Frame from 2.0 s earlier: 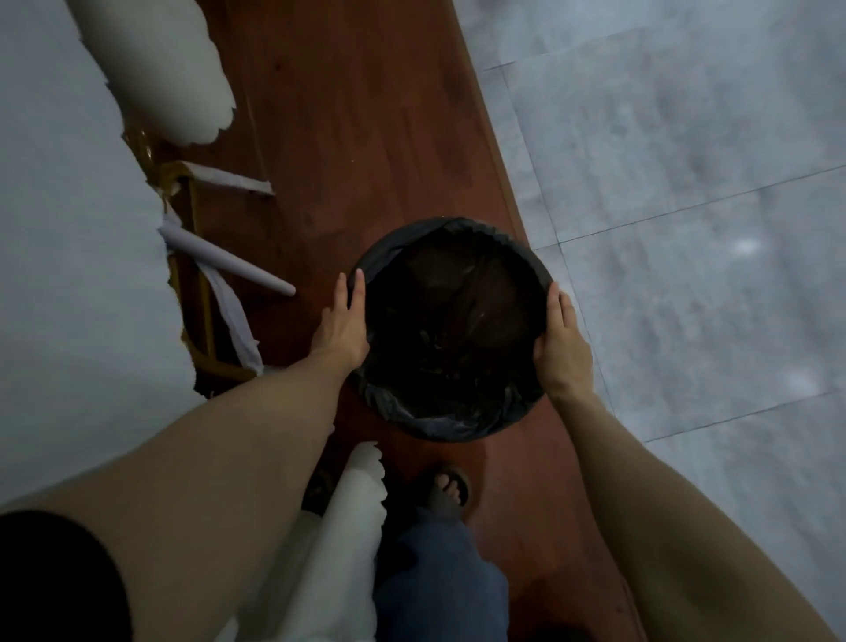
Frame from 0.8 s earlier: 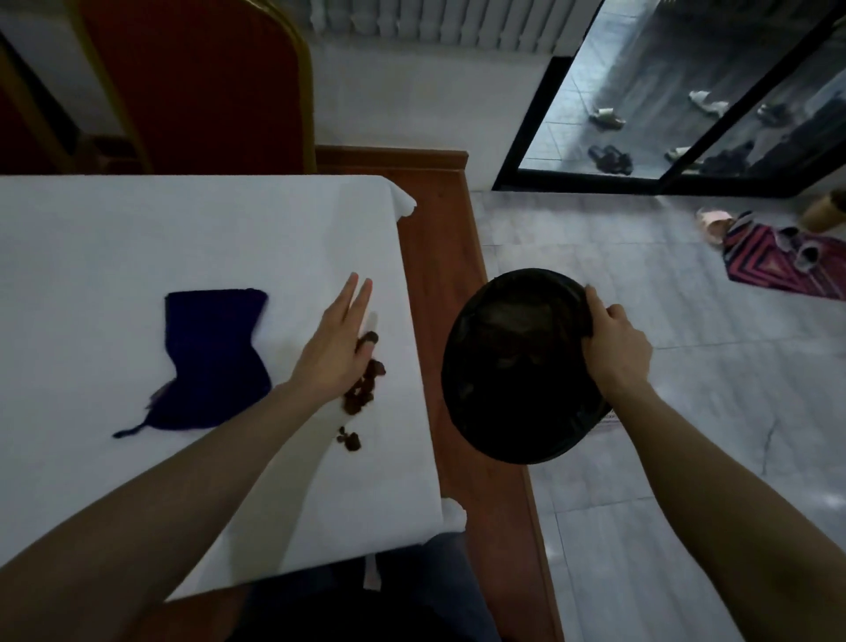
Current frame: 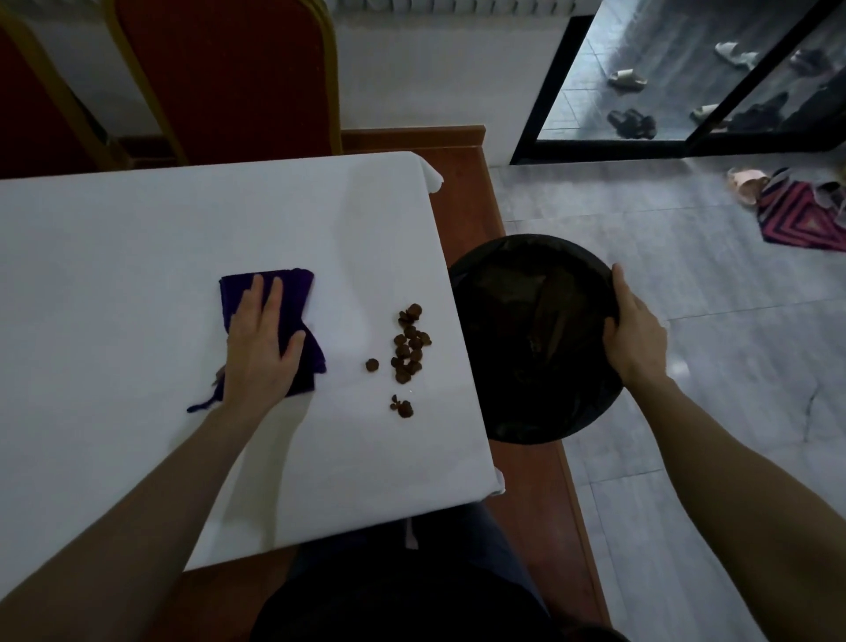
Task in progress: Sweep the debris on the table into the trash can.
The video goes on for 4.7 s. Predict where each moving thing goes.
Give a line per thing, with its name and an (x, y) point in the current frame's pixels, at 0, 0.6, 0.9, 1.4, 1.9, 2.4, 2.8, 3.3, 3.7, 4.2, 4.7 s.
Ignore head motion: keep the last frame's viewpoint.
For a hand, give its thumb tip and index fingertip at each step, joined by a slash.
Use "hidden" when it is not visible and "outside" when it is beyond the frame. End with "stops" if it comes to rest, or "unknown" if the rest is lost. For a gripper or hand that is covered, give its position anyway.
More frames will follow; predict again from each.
black lined trash can: (526, 339) (541, 350) (527, 355) (510, 350) (502, 351) (507, 352) (504, 357) (502, 363) (508, 366) (505, 360) (513, 359)
purple rag: (268, 336) (271, 336) (312, 336) (407, 325) (469, 326) (316, 350) (309, 412) (429, 391) (475, 365) (397, 327) (340, 355)
pile of brown debris: (407, 353) (407, 353) (407, 353) (448, 354) (458, 399) (425, 398) (425, 398) (467, 394) hidden hidden hidden
left hand: (301, 328)/(273, 284) (296, 332)/(286, 298) (330, 330)/(326, 296) (419, 325)/(426, 289) (481, 324)/(495, 294) (319, 346)/(325, 311) (327, 407)/(315, 374) (453, 398)/(446, 354) (491, 371)/(493, 329) (405, 328)/(402, 287) (366, 351)/(355, 312)
right hand: (616, 315)/(623, 265) (625, 350)/(641, 308) (612, 355)/(627, 311) (589, 347)/(603, 304) (578, 352)/(592, 309) (580, 356)/(595, 314) (575, 362)/(590, 322) (573, 371)/(590, 330) (578, 370)/(592, 328) (582, 363)/(593, 319) (591, 365)/(603, 322)

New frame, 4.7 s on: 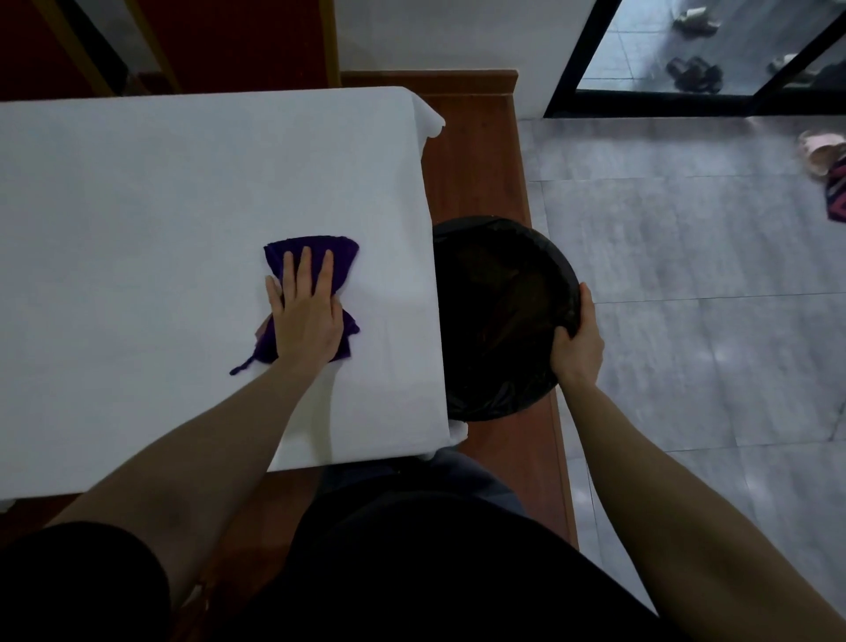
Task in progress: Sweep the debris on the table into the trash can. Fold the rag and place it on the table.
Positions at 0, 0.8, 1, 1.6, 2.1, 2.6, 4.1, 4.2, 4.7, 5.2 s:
black lined trash can: (486, 318) (607, 289) (586, 293) (531, 334) (520, 344) (516, 345) (475, 359) (475, 359) (475, 359) hidden
purple rag: (308, 299) (300, 292) (300, 292) hidden hidden hidden (297, 321) (290, 323) (177, 308) outside
left hand: (332, 297)/(323, 256) (513, 276)/(511, 227) (501, 282)/(508, 234) (474, 320)/(482, 286) (468, 329)/(480, 297) (470, 335)/(482, 304) (276, 271)/(270, 265) (262, 273)/(255, 271) (95, 267)/(107, 272) outside
right hand: (567, 330)/(587, 284) (686, 337)/(726, 305) (655, 334)/(689, 309) (574, 363)/(599, 349) (556, 375)/(584, 361) (552, 379)/(574, 363) (315, 345)/(330, 318) (315, 344)/(321, 328) (223, 309)/(219, 306) outside

